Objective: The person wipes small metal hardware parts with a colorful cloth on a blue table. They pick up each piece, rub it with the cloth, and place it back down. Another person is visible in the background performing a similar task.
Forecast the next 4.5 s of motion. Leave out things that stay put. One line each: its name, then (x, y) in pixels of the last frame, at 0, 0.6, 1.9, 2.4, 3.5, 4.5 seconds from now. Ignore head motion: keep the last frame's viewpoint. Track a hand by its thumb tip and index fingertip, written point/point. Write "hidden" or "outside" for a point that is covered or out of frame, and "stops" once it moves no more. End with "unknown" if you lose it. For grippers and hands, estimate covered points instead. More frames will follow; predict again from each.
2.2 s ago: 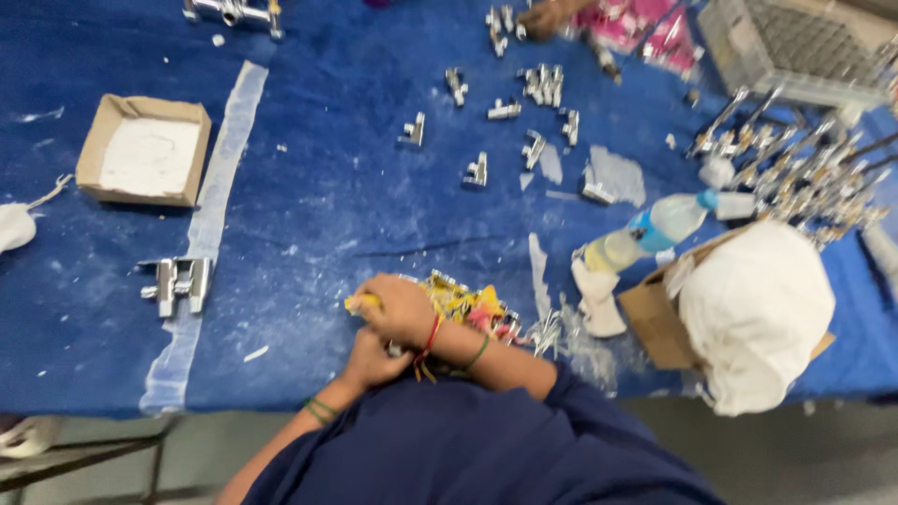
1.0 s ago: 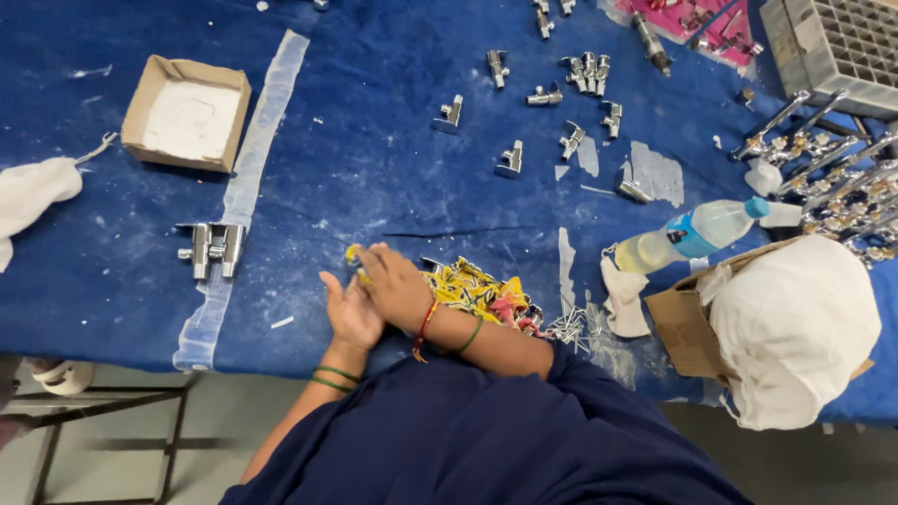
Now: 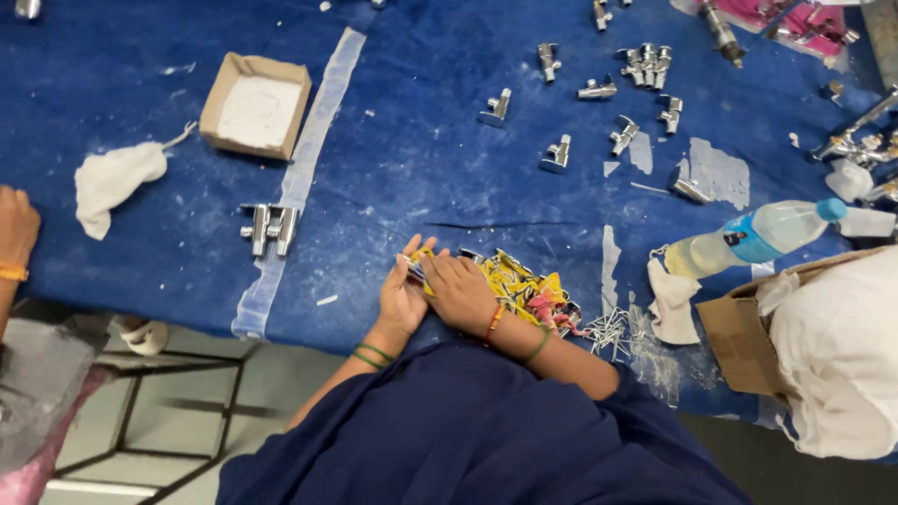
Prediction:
yellow patterned cloth: (505, 288) (504, 296) (526, 287) (493, 279) (505, 294) (514, 285)
chrome angle valve: (415, 274) (340, 255) (295, 233) stops
chrome angle valve: (471, 257) (471, 257) (470, 267) (472, 257) (450, 269) (446, 261)
left hand: (398, 254)/(418, 236) (343, 249)/(340, 247) (459, 278)/(460, 264) (469, 282)/(473, 262) (438, 256)/(463, 238) (429, 252)/(460, 253)
right hand: (424, 297)/(420, 256) (442, 326)/(423, 307) (594, 266)/(583, 241) (478, 257)/(483, 232) (463, 254)/(458, 279) (450, 267)/(446, 284)

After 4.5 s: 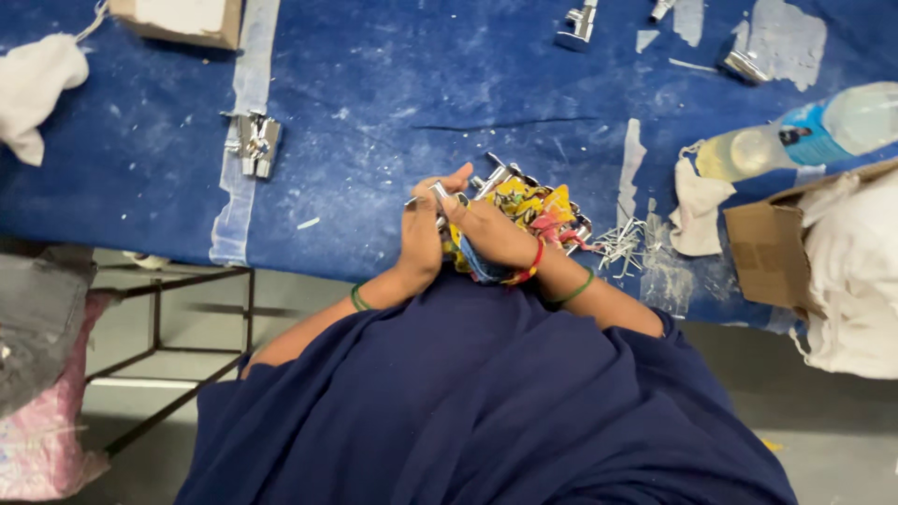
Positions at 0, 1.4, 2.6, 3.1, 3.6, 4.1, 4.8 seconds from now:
yellow patterned cloth: (516, 222) (534, 205) (523, 206) (516, 205) (515, 205) (505, 216) (498, 233)
chrome angle valve: (441, 199) (453, 244) (441, 249) (443, 246) (378, 223) (346, 198) (300, 150)
left hand: (420, 191)/(456, 187) (476, 253)/(476, 234) (470, 257)/(473, 237) (467, 252)/(467, 237) (338, 192)/(386, 212) (355, 196)/(341, 183) (297, 173)/(280, 165)
right hand: (446, 203)/(441, 219) (431, 196)/(432, 184) (411, 206)/(409, 202) (403, 208)/(404, 208) (409, 196)/(407, 197) (405, 205)/(403, 205) (415, 215)/(414, 215)

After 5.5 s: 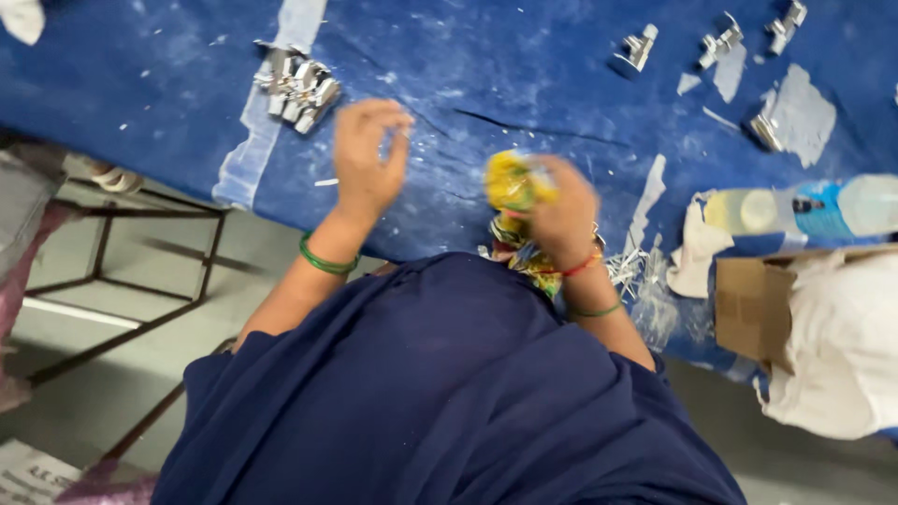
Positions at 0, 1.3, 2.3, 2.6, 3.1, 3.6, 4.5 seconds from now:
yellow patterned cloth: (522, 210) (563, 229) (566, 217) (573, 210) (560, 225) (548, 226) (544, 223)
chrome angle valve: hidden (545, 180) (499, 194) (483, 189) (479, 184) (476, 178) (464, 180)
left hand: (404, 133)/(404, 123) (542, 200)/(547, 176) (483, 157)/(513, 151) (461, 149)/(496, 143) (459, 163)/(490, 142) (456, 159)/(489, 136) (436, 148)/(494, 167)
right hand: (524, 189)/(536, 161) (555, 175)/(567, 154) (499, 189)/(483, 198) (557, 165)/(538, 155) (478, 201)/(485, 167) (475, 195)/(471, 188) (480, 180)/(462, 200)

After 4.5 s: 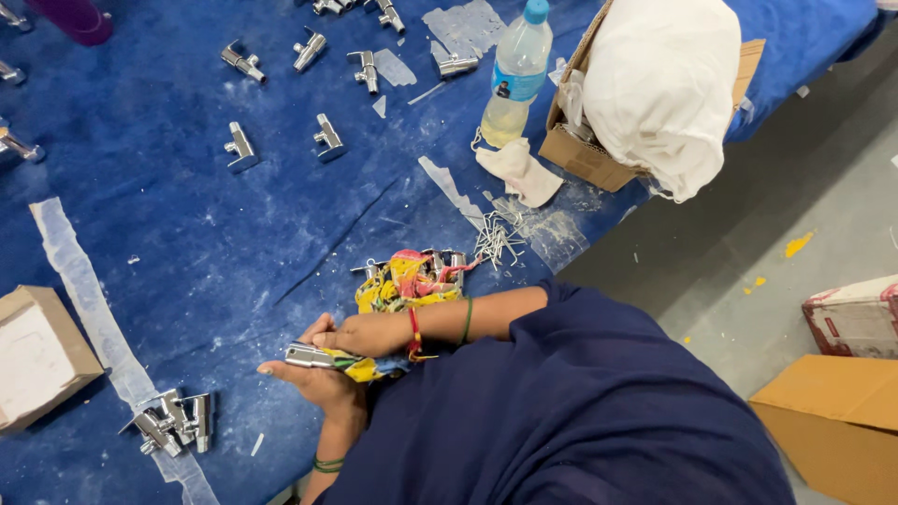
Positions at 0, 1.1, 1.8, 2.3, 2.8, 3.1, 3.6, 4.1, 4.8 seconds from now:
yellow patterned cloth: (396, 302) (386, 289) (380, 305) (379, 307) (383, 291) (380, 300) (389, 282) (385, 293) (383, 289)
chrome angle valve: (310, 356) (292, 345) hidden hidden hidden hidden (350, 360) (338, 364) (320, 370)
left hand: (263, 372)/(321, 321) (324, 335)/(306, 332) (380, 346)/(363, 332) (383, 349)/(365, 336) (382, 351)/(365, 339) (382, 348)/(366, 337) (375, 346)/(362, 344) (379, 349)/(356, 330) (336, 361)/(333, 354)
right hand: (317, 344)/(336, 357) (326, 332)/(314, 322) (334, 407)/(317, 413) (313, 404)/(308, 395) (315, 419)/(308, 401) (326, 428)/(320, 403) (299, 348)/(311, 343) (309, 392)/(308, 383) (294, 340)/(296, 340)

